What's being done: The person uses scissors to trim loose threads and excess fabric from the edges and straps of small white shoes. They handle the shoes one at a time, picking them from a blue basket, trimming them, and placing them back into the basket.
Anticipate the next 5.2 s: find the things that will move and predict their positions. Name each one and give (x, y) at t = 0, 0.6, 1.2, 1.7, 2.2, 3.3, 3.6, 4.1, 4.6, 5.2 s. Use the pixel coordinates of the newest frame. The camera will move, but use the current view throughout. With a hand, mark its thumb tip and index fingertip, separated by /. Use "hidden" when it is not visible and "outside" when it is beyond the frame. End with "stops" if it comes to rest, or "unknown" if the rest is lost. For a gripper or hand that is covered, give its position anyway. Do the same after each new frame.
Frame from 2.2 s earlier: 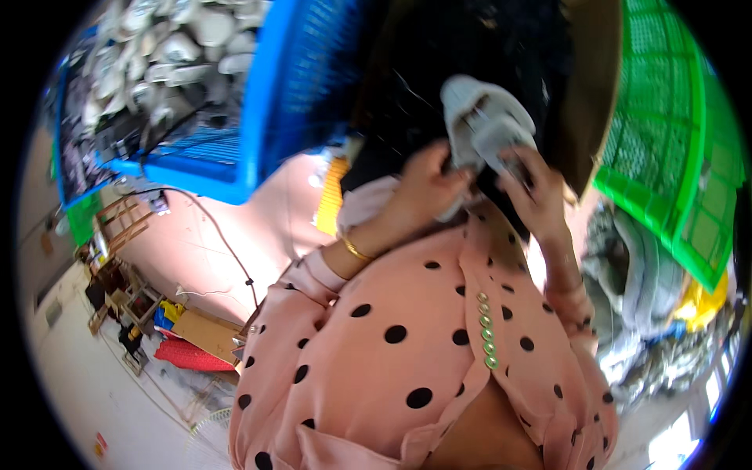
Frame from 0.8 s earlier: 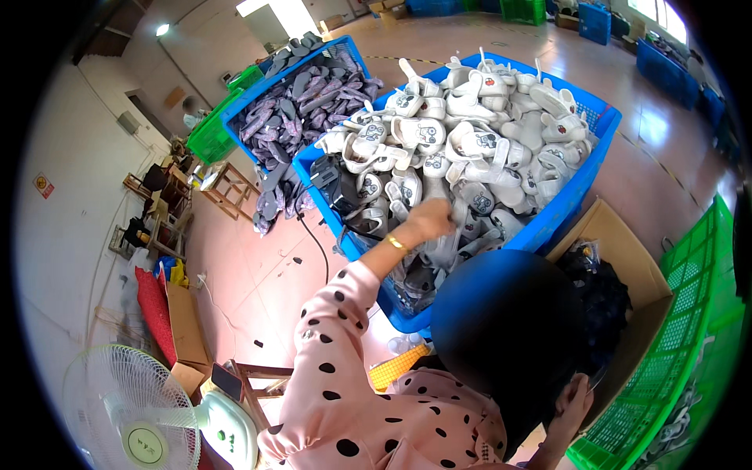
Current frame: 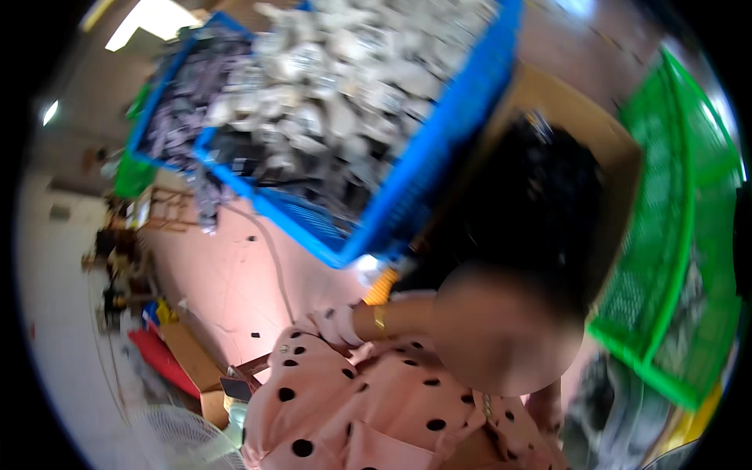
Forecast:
small white shoe with tractor print: (441, 234) (507, 310) (499, 313) (499, 308) (506, 308) (493, 305) (491, 304) (487, 313) (487, 316) (492, 308)
small metal thread scissors: hidden (546, 303) (544, 316) (538, 307) (540, 308) (514, 307) (511, 300) (508, 298) (500, 322) (499, 313)
left hand: (512, 354)/(521, 345) (493, 320)/(507, 308) (494, 295)/(496, 290) (493, 285)/(495, 282) (487, 313)/(493, 302) (484, 267)/(487, 269) (476, 295)/(486, 275) (486, 297)/(487, 293) (483, 294)/(488, 296) (482, 289)/(486, 293)
right hand: (521, 296)/(521, 285) (524, 314)/(525, 293) (523, 323)/(524, 302) (520, 313)/(520, 293) (525, 311)/(541, 291) (504, 314)/(518, 318) (502, 308)/(511, 292) (501, 303)/(503, 297) (494, 323)/(501, 299) (499, 345)/(505, 331)

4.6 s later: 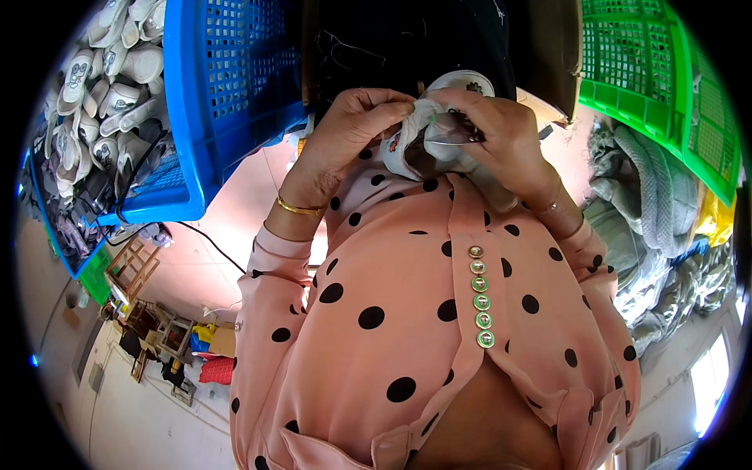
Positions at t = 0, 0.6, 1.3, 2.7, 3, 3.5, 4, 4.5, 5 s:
small metal thread scissors: (456, 132) (448, 119) (438, 105) (440, 110) (464, 70) (443, 79) (438, 81) (449, 83) (435, 83)
left hand: (408, 104)/(419, 102) (402, 97)/(414, 100) (402, 104)/(412, 104) (402, 106)/(413, 103) (404, 105)/(416, 102) (407, 114)/(405, 84) (335, 76)/(326, 71) (405, 109)/(407, 108) (341, 64)/(347, 82)
right hand: (449, 135)/(438, 98) (470, 173)/(470, 144) (439, 122)/(474, 108) (440, 123)/(470, 109) (449, 85)/(455, 78) (430, 90)/(431, 91) (430, 98)/(431, 86) (428, 91)/(429, 84) (421, 97)/(428, 91)

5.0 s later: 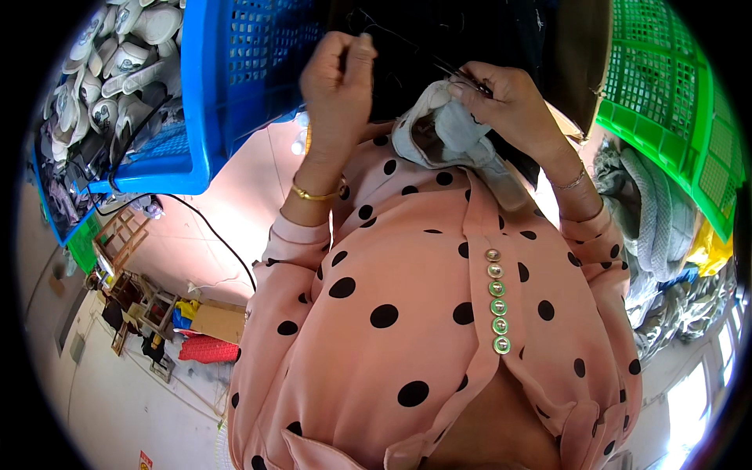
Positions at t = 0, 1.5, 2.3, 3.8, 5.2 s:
small metal thread scissors: (468, 80) (474, 97) (472, 95) stops
left hand: (376, 45)/(379, 65) (426, 94)/(433, 94) stops
right hand: (452, 92)/(458, 87) (461, 113)/(499, 102) (462, 113)/(498, 105) (462, 112)/(497, 105) (462, 103)/(487, 99)

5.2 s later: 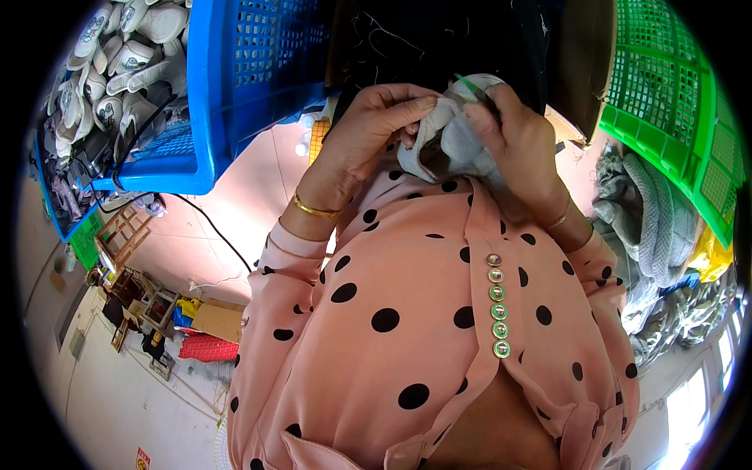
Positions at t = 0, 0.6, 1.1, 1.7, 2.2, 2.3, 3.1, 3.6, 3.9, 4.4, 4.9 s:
small white shoe with tractor print: (452, 132) (452, 131) (452, 127) (461, 40) (454, 118) (464, 124) (479, 114) (467, 143) (468, 143) (465, 141) (474, 146)
small metal thread scissors: (479, 96) (466, 102) (490, 82) (542, 37) (522, 102) (519, 85) (508, 81) (520, 93) (527, 95) (520, 101) (514, 92)
left hand: (430, 99)/(440, 96) (420, 97)/(432, 94) (429, 100)/(440, 95) (436, 80)/(386, 23) (423, 77)/(430, 66) (442, 74)/(450, 69) (479, 159)/(479, 138) (473, 111)/(478, 94) (479, 103)/(478, 96) (478, 101)/(480, 95) (484, 103)/(484, 96)
right hand: (466, 109)/(491, 104) (462, 115)/(495, 109) (471, 96)/(479, 91) (516, 41)/(518, 53) (505, 109)/(517, 93) (510, 102)/(519, 81) (515, 96)/(524, 95) (520, 108)/(527, 110) (518, 107)/(537, 106) (531, 113)/(552, 104) (555, 109)/(551, 112)

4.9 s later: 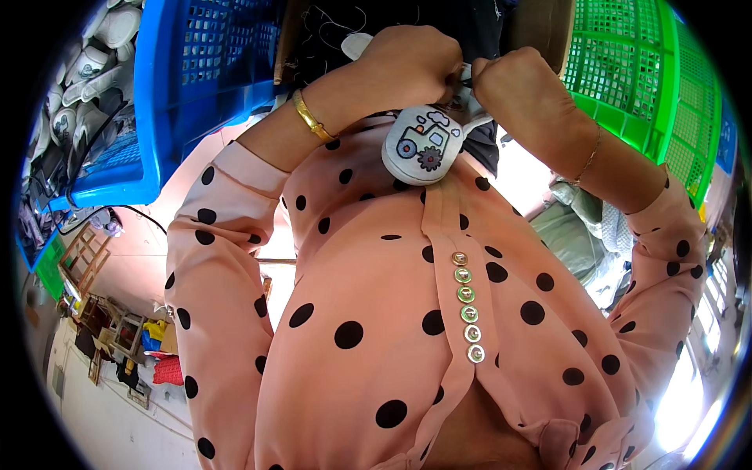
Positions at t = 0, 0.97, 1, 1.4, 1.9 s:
small white shoe with tractor print: (428, 134) (476, 116) (476, 116) (470, 76) (437, 89)
small metal thread scissors: (468, 78) (508, 80) (509, 83) (516, 58) (473, 71)
left hand: (437, 89)/(437, 83) (454, 89)/(462, 82) (451, 91)/(461, 84) (392, 43)/(408, 4) (429, 56)/(444, 44)
right hand: (510, 92)/(506, 95) (483, 97)/(486, 57) (483, 101)/(484, 58) (478, 77)/(493, 30) (443, 85)/(453, 45)

